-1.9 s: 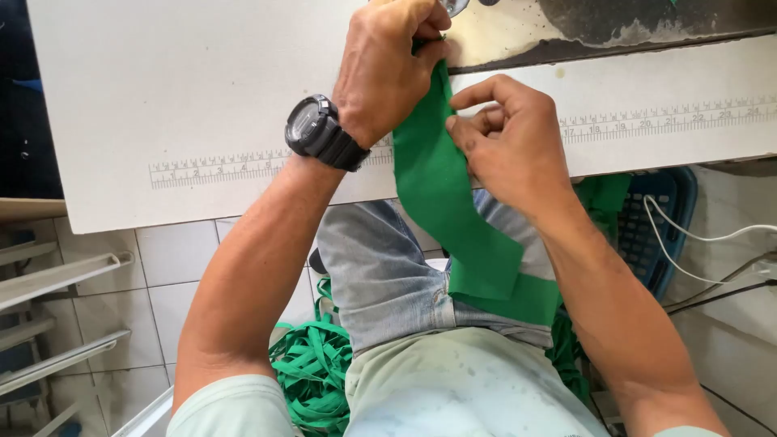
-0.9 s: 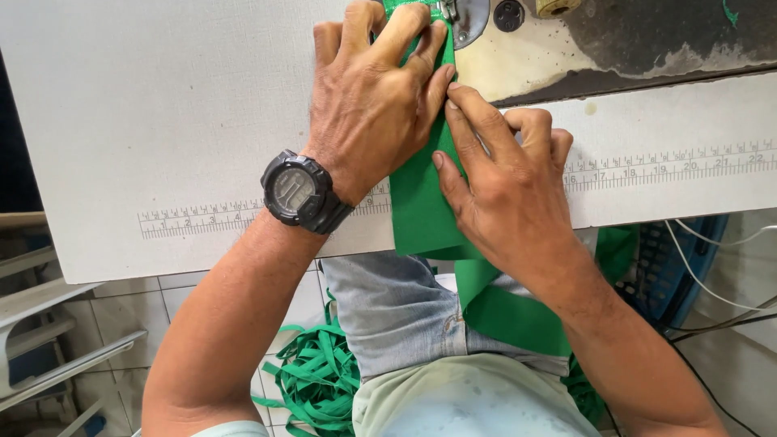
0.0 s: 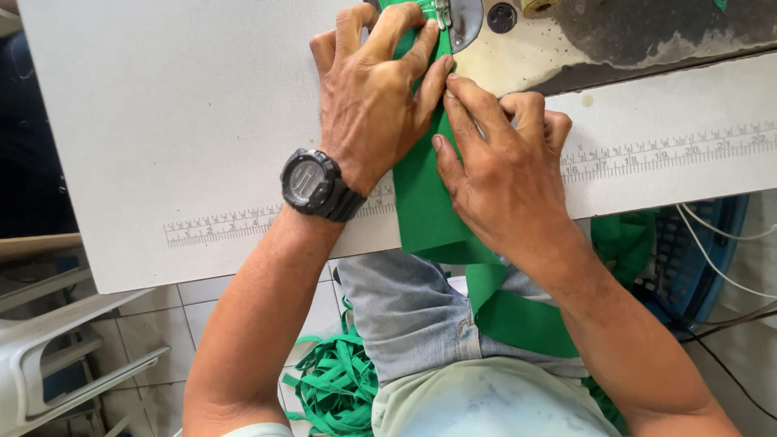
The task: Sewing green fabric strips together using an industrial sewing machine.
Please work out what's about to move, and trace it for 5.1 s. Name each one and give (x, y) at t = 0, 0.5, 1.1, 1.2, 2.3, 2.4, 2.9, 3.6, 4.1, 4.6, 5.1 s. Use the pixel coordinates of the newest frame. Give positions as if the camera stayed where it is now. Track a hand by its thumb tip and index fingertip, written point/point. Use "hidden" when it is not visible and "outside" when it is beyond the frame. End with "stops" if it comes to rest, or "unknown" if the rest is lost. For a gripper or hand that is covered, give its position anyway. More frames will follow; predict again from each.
long green fabric strip: (425, 188) (446, 205) (453, 218) (453, 222) (455, 220) (455, 221) (455, 192) (461, 235) (457, 238) (460, 211) (442, 173)
left hand: (450, 56)/(436, 33) (434, 128)/(438, 103) (448, 185)/(456, 163) (446, 184)/(455, 169) (447, 180)/(465, 151) (451, 183)/(463, 149) (445, 145)/(461, 107) (446, 193)/(471, 161) (450, 197)/(465, 170) (452, 185)/(467, 155) (436, 103)/(454, 69)
right hand: (438, 137)/(444, 90) (465, 352)/(486, 325) (445, 278)/(468, 293) (455, 297)/(473, 276) (475, 313)/(483, 276) (472, 316)/(485, 278) (474, 288)/(481, 243) (479, 358)/(493, 275) (479, 356)/(485, 308) (486, 354)/(483, 295) (473, 283)/(468, 219)

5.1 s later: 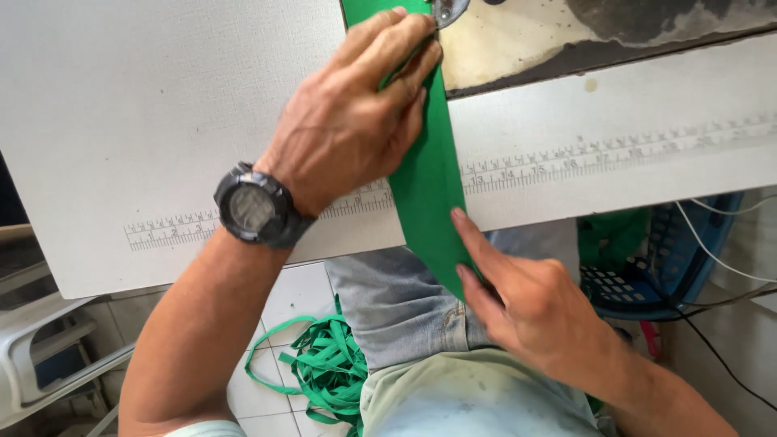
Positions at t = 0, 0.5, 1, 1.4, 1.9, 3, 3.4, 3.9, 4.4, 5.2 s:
long green fabric strip: (427, 164) (443, 239) (446, 226) (444, 199) (441, 236) (445, 231) (446, 221) (441, 189) (440, 213) (443, 237)
left hand: (418, 85)/(439, 44) (431, 188)/(457, 156) (434, 193)/(457, 160) (426, 166)/(452, 135) (419, 189)/(453, 149) (428, 202)/(458, 165) (427, 200)/(458, 164) (417, 154)/(453, 113) (416, 164)/(456, 120) (423, 208)/(459, 175)
right hand: (461, 279)/(456, 213) (478, 373)/(491, 310) (478, 367)/(481, 310) (478, 345)/(480, 289) (466, 387)/(472, 310) (476, 362)/(475, 310) (475, 364)/(476, 309) (474, 332)/(472, 273) (464, 355)/(477, 276) (471, 384)/(475, 321)

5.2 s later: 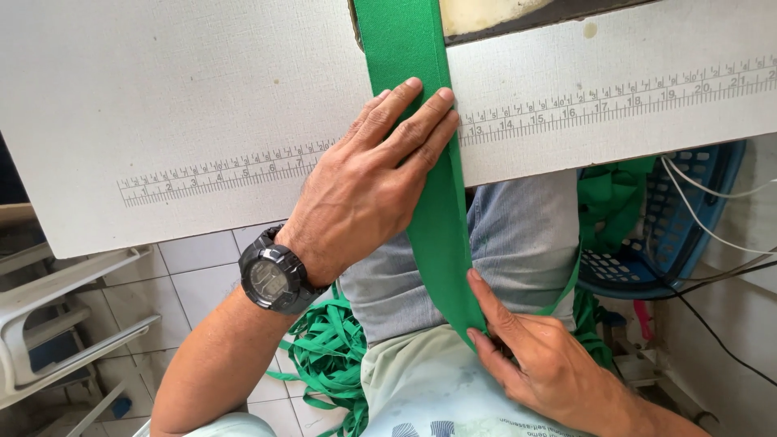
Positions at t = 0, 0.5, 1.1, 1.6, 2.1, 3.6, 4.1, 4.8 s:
long green fabric strip: (442, 188) (444, 182) (429, 138) hidden hidden (471, 42) (460, 68) (465, 164)
left hand: (422, 155)/(459, 118) (414, 135)/(455, 89) (413, 52)/(441, 3) unknown
right hand: (469, 340)/(473, 274) (471, 319)/(471, 253) (464, 282)/(474, 203) outside outside unknown

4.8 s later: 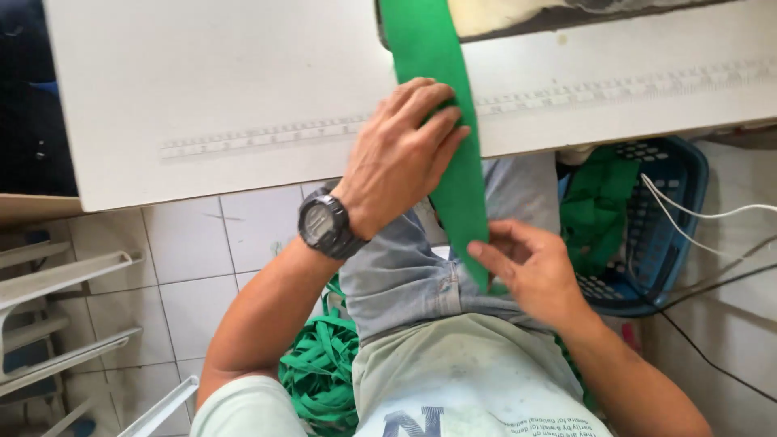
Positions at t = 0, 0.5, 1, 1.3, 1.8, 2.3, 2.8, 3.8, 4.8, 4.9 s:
long green fabric strip: (459, 164) (444, 155) (444, 155) (444, 161) (443, 166) (447, 165) (433, 132) (447, 149) (441, 171) (439, 154)
left hand: (466, 129)/(453, 122) (448, 129)/(455, 115) (444, 107)/(444, 90) (437, 103)/(457, 77) (436, 100)/(456, 78) (437, 105)/(458, 76) (430, 42)/(446, 6) (446, 107)/(441, 101) (439, 106)/(457, 83) (437, 94)/(458, 72)
right hand: (473, 250)/(473, 240) (423, 233)/(454, 184) (465, 210)/(464, 199) (474, 224)/(477, 190) (475, 222)/(473, 192) (471, 229)/(471, 189) (456, 160)/(453, 124) (463, 199)/(466, 193) (476, 238)/(474, 216) (469, 237)/(470, 210)

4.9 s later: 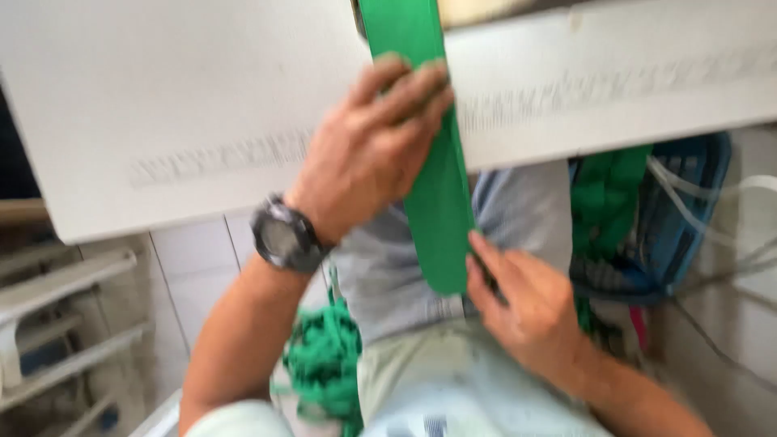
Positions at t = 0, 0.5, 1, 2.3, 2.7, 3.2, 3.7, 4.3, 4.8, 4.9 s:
long green fabric strip: (439, 164) (442, 163) (446, 173) (421, 100) (439, 170) (442, 189) (444, 181) (435, 122) (419, 112) (429, 129)
left hand: (430, 119)/(453, 93) (432, 153)/(454, 118) (434, 155)/(455, 125) (420, 46)/(435, 9) (428, 141)/(453, 108) (437, 158)/(447, 136) (443, 163)/(448, 133) (430, 90)/(437, 61) (417, 37)/(419, 4) (427, 88)/(439, 45)
right hand: (470, 265)/(471, 238) (475, 279)/(474, 247) (476, 273)/(474, 243) (456, 187)/(451, 144) (452, 271)/(469, 208) (462, 283)/(468, 243) (466, 285)/(466, 243) (460, 230)/(457, 177) (442, 188)/(447, 116) (452, 212)/(464, 135)

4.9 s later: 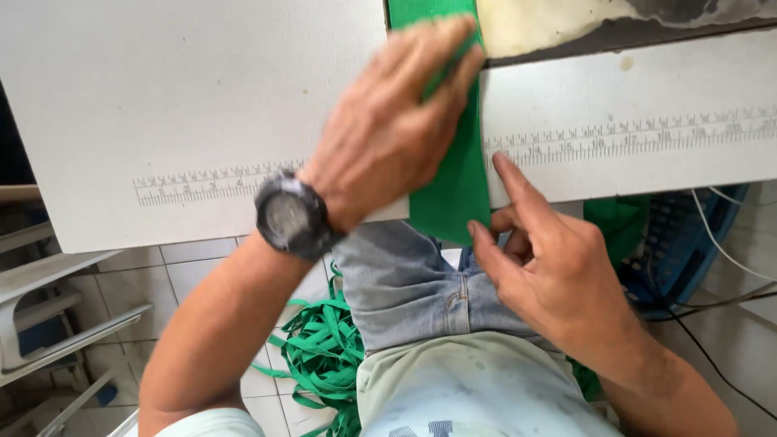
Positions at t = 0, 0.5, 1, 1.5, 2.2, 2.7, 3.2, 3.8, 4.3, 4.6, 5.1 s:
long green fabric strip: (459, 146) (471, 214) (473, 217) (468, 188) (457, 121) (466, 139) (470, 159) (468, 150) (456, 124) (456, 102) (443, 59)
left hand: (459, 97)/(480, 51) (464, 181)/(495, 147) (476, 190)/(486, 150) (478, 181)/(485, 142) (468, 58)/(481, 4) (462, 124)/(489, 84) (472, 143)/(483, 106) (467, 140)/(486, 107) (464, 136)/(482, 107) (458, 87)/(480, 47) (465, 74)/(470, 45)
right hand: (476, 236)/(498, 156) (479, 293)/(485, 258) (489, 295)/(493, 263) (489, 297)/(489, 255) (490, 192)/(477, 148) (484, 189)/(491, 139) (492, 212)/(490, 182) (495, 218)/(495, 181) (497, 220)/(492, 182) (489, 168)/(480, 133) (485, 103)/(477, 70)

